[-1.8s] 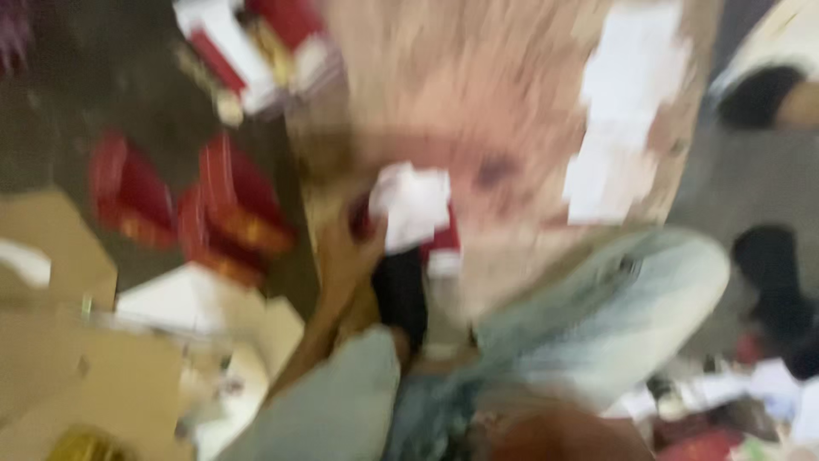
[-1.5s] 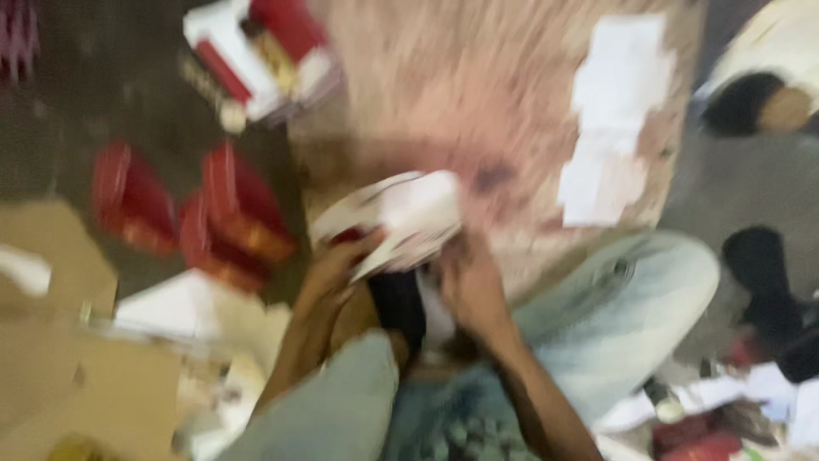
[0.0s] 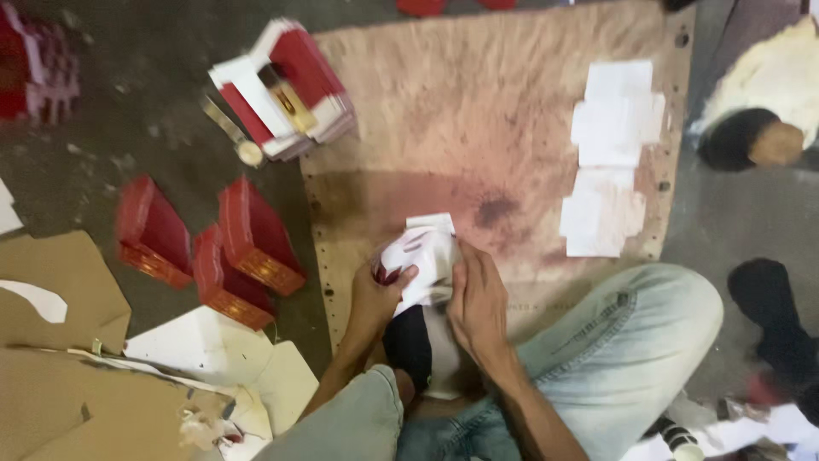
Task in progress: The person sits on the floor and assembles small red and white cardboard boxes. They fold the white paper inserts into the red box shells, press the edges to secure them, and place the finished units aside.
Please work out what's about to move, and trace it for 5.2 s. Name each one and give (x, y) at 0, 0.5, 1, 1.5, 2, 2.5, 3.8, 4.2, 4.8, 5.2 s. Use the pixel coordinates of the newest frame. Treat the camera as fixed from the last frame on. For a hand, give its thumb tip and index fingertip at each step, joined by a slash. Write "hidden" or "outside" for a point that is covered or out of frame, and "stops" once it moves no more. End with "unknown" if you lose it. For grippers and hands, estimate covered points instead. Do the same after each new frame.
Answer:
stack of red and white box blanks: (420, 260) (417, 257) (414, 250) (411, 246) (406, 241) (397, 232) (408, 247) (421, 250) (418, 254) (401, 239)
left hand: (410, 268)/(398, 243) (408, 268)/(391, 239) (405, 265)/(392, 247) (400, 261)/(388, 241) (398, 257)/(389, 240) (396, 246)/(391, 236) (388, 253)/(378, 240) (399, 259)/(383, 237) (403, 263)/(388, 241) (392, 253)/(389, 239)
right hand: (451, 268)/(448, 250) (452, 272)/(450, 251) (453, 273)/(456, 249) (452, 275)/(454, 250) (452, 278)/(453, 255) (445, 274)/(448, 247) (449, 288)/(445, 267) (454, 276)/(456, 254) (447, 274)/(448, 257) (440, 278)/(449, 254)

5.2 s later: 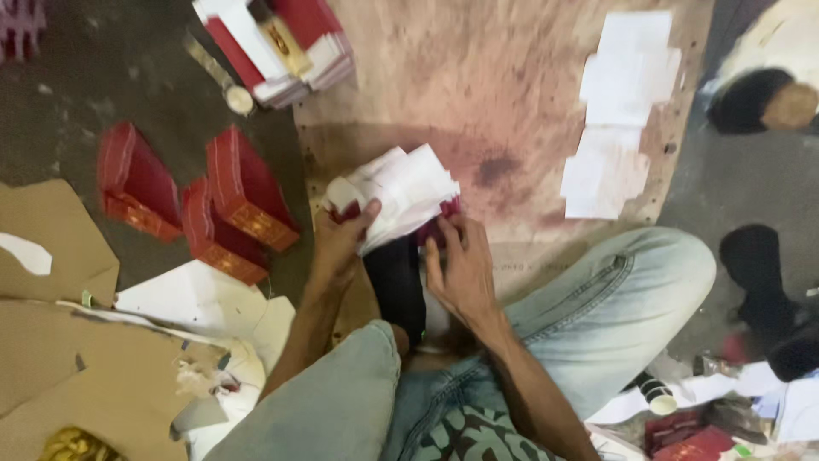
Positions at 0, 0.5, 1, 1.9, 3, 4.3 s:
stack of red and white box blanks: (399, 197) (399, 197) (396, 197) (404, 200) (409, 209) (413, 206)

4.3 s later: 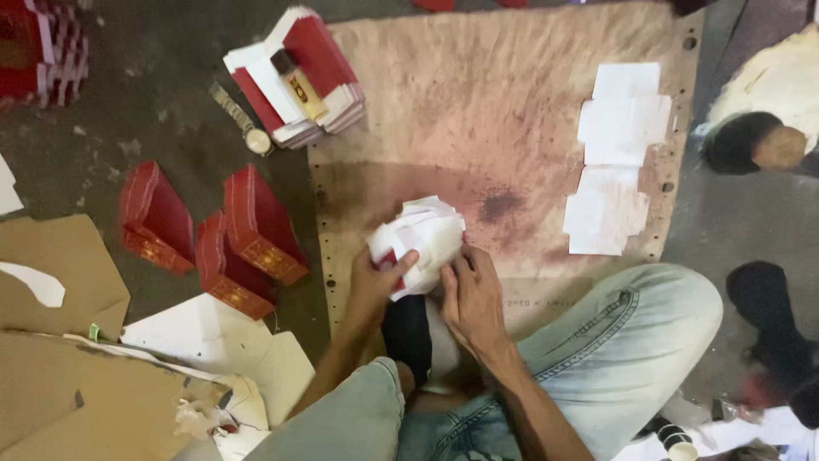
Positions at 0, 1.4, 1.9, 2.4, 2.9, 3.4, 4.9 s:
stack of red and white box blanks: (418, 243) (407, 228) (407, 232) (408, 235) (419, 236) (424, 236) (418, 242)
left hand: (399, 250)/(383, 223) (387, 235)/(384, 226) (390, 234)/(385, 226) (399, 236)/(394, 224) (405, 238)/(396, 226) stops
right hand: (439, 272)/(447, 244) (432, 276)/(444, 244) (438, 276)/(445, 249) (437, 277)/(446, 248) (441, 276)/(446, 246) (446, 269)/(442, 249) (449, 259)/(449, 252)

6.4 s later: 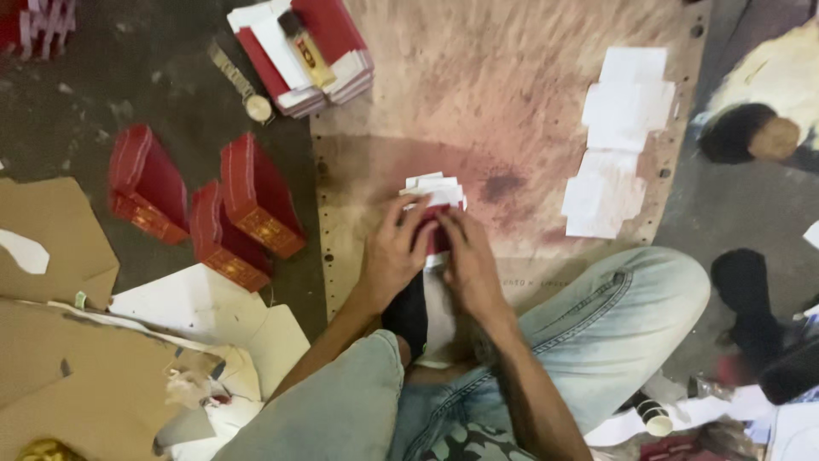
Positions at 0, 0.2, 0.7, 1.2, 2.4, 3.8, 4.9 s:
stack of red and white box blanks: (433, 218) (436, 221) (434, 218) (425, 211) (421, 227) (449, 222) (430, 212)
left hand: (429, 225)/(427, 196) (438, 240)/(437, 204) (434, 254)/(414, 185) (428, 245)/(433, 182) (442, 226)/(447, 215) (441, 225)/(435, 198) (422, 210)/(417, 188)
right hand: (452, 257)/(443, 215) (452, 241)/(452, 191) (450, 142)/(441, 162) (443, 230)/(460, 196) (456, 208)/(451, 192) (469, 209)/(471, 183) (435, 250)/(477, 186)

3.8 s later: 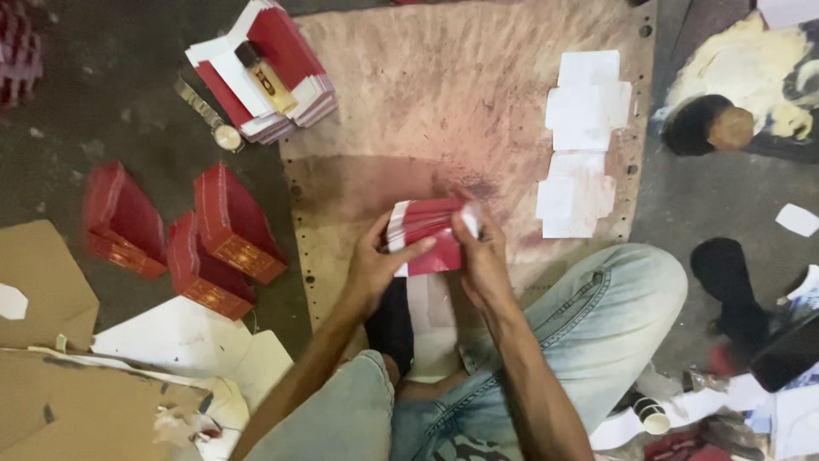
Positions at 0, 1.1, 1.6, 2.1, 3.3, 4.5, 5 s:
stack of red and white box blanks: (429, 236) (408, 227) (407, 232) (408, 240) (440, 214) (415, 204) (369, 101)
left hand: (420, 239)/(413, 214) (401, 226)/(394, 206) (399, 222)/(394, 199) (394, 235)/(390, 219) (437, 210)/(427, 189) (421, 196)/(423, 166) unknown
right hand: (446, 222)/(447, 195) (413, 265)/(450, 198) (417, 250)/(465, 189) (412, 251)/(416, 206) (544, 167)/(509, 175) (461, 171)/(464, 136) (461, 173)/(494, 120)

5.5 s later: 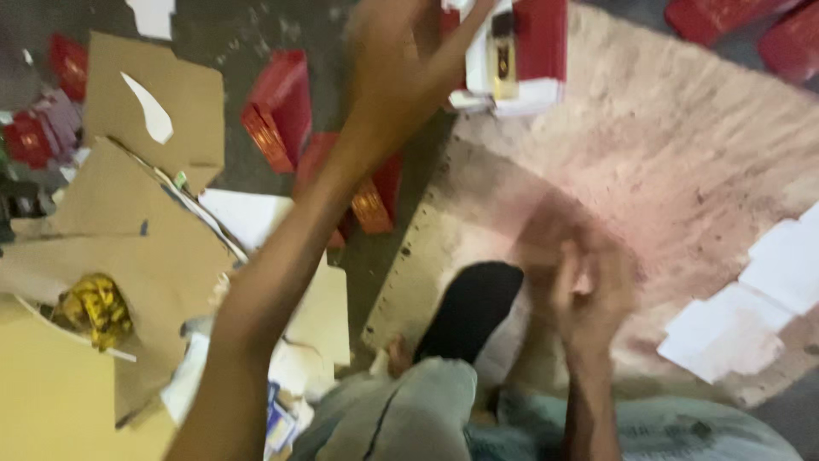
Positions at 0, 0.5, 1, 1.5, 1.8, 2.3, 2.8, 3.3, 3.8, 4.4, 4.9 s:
stack of red gold-printed box blanks: (317, 179) (315, 215) (318, 219) (560, 252) (551, 255) (520, 279) (505, 284) (559, 259) (555, 257) (539, 268) (531, 262)
right hand: (564, 243)/(577, 225) (266, 184)/(307, 122) (305, 250)/(280, 211) (521, 303)/(560, 260) (542, 286)/(593, 250) (552, 282)/(570, 259) (542, 280)/(546, 255) (594, 299)/(618, 277) (559, 262)/(626, 213) (490, 319)/(574, 280) (560, 288)/(623, 249)

